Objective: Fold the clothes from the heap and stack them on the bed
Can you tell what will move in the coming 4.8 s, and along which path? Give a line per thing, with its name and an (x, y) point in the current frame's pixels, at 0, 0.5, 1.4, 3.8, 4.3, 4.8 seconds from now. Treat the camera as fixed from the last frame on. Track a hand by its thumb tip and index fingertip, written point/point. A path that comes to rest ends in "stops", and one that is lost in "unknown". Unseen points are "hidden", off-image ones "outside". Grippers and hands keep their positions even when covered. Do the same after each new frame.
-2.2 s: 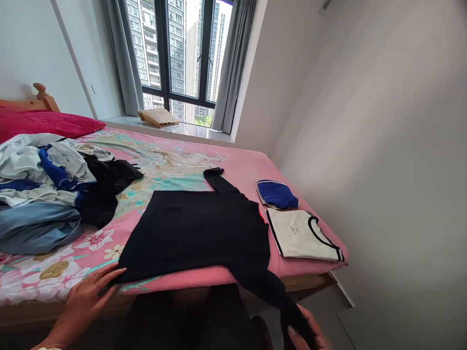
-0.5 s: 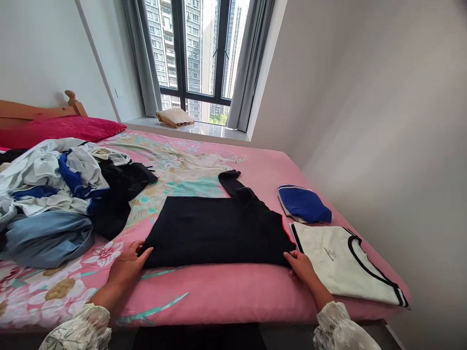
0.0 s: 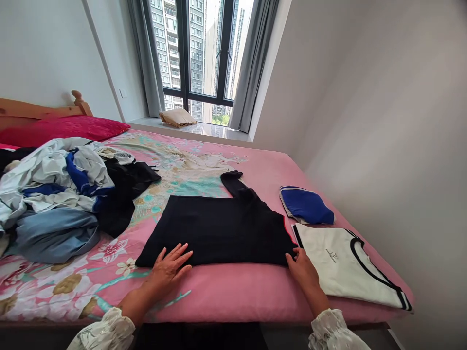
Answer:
left hand: (189, 266)/(194, 252) (194, 263)/(197, 247) (200, 263)/(203, 247) (175, 231)/(174, 231) (181, 237)/(182, 232) (196, 263)/(199, 245)
right hand: (289, 252)/(293, 251) (291, 249)/(291, 254) (244, 263)/(243, 245) (245, 256)/(241, 253) (245, 258)/(242, 254) (244, 257)/(243, 249)

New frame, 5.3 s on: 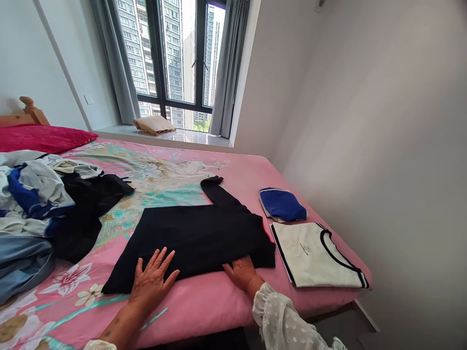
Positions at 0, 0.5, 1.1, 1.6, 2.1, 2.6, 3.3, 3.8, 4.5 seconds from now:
black long-sleeved top: (196, 240) (193, 240) (195, 241) (196, 243) (195, 240) (192, 239) (192, 238) (191, 238) (185, 235)
left hand: (175, 269)/(173, 252) (173, 267)/(173, 252) (165, 268)/(160, 251) (110, 267)/(117, 259) (141, 255)/(131, 254) (157, 268)/(157, 253) (159, 266)/(157, 251) (197, 246)/(201, 236) (217, 240)/(219, 228)
right hand: (224, 262)/(226, 252) (240, 262)/(236, 257) (225, 248)/(228, 234) (222, 254)/(226, 238) (202, 264)/(205, 244) (248, 249)/(245, 236) (241, 243)/(240, 233) (231, 226)/(229, 220) (221, 181)/(222, 181)

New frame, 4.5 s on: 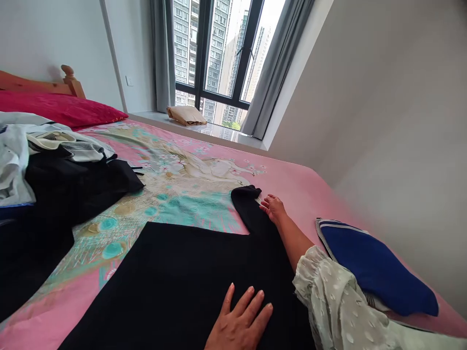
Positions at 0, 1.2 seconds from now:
left hand: (267, 339)/(273, 306) (267, 318)/(273, 306)
right hand: (266, 196)/(266, 195) (254, 193)/(257, 194)

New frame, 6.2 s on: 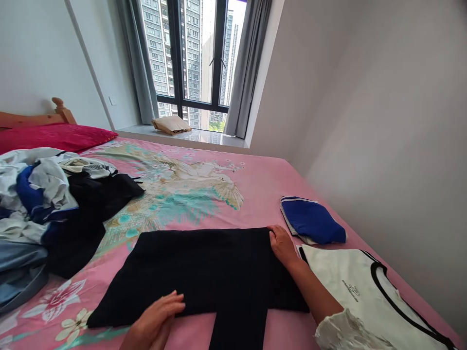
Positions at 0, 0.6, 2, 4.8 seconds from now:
black long-sleeved top: (208, 270) (206, 276) (203, 279) (200, 268)
left hand: (176, 316)/(185, 310) (145, 250)/(156, 243) (138, 253)/(146, 249) (222, 252)/(226, 242)
right hand: (273, 232)/(268, 227) (229, 255)/(223, 246) (230, 256)/(227, 244) (270, 220)/(271, 216)

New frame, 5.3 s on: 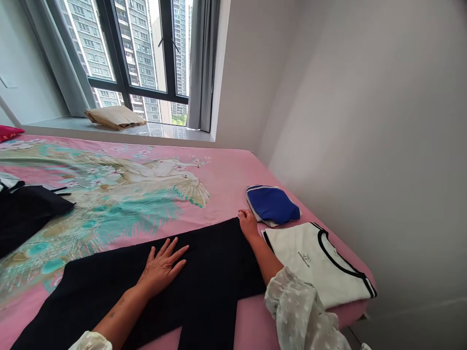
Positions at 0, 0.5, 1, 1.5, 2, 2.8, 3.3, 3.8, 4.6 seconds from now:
black long-sleeved top: (157, 287) (158, 284) (160, 277) (164, 278) (162, 281) (164, 289) (170, 277) (170, 274) (165, 279)
left hand: (183, 260)/(187, 246) (204, 260)/(198, 264) (210, 249)/(209, 245) (210, 250)/(209, 244) (209, 253)/(203, 246) (184, 234)/(192, 230) (212, 256)/(215, 254) (206, 250)/(205, 239) (191, 263)/(199, 247)
right hand: (238, 214)/(235, 212) (236, 218)/(234, 224) (232, 213)/(230, 213) (253, 213)/(252, 209) (284, 309)/(280, 299) (279, 297)/(275, 281) (274, 291)/(268, 266) (273, 274)/(268, 268) (271, 275)/(266, 272)

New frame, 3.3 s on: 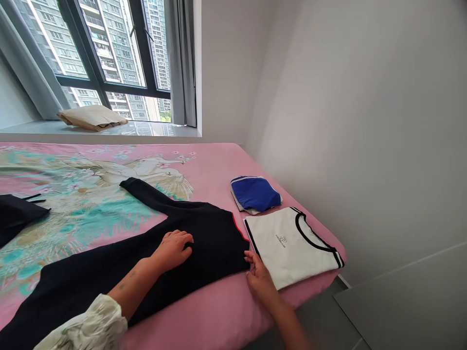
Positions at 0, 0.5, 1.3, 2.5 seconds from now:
left hand: (188, 247)/(192, 245) (184, 243)/(184, 233) (168, 255)/(177, 241) (184, 282)/(195, 263)
right hand: (249, 273)/(245, 251) (247, 258)/(244, 254) (246, 259)/(243, 257) (217, 289)/(226, 263)

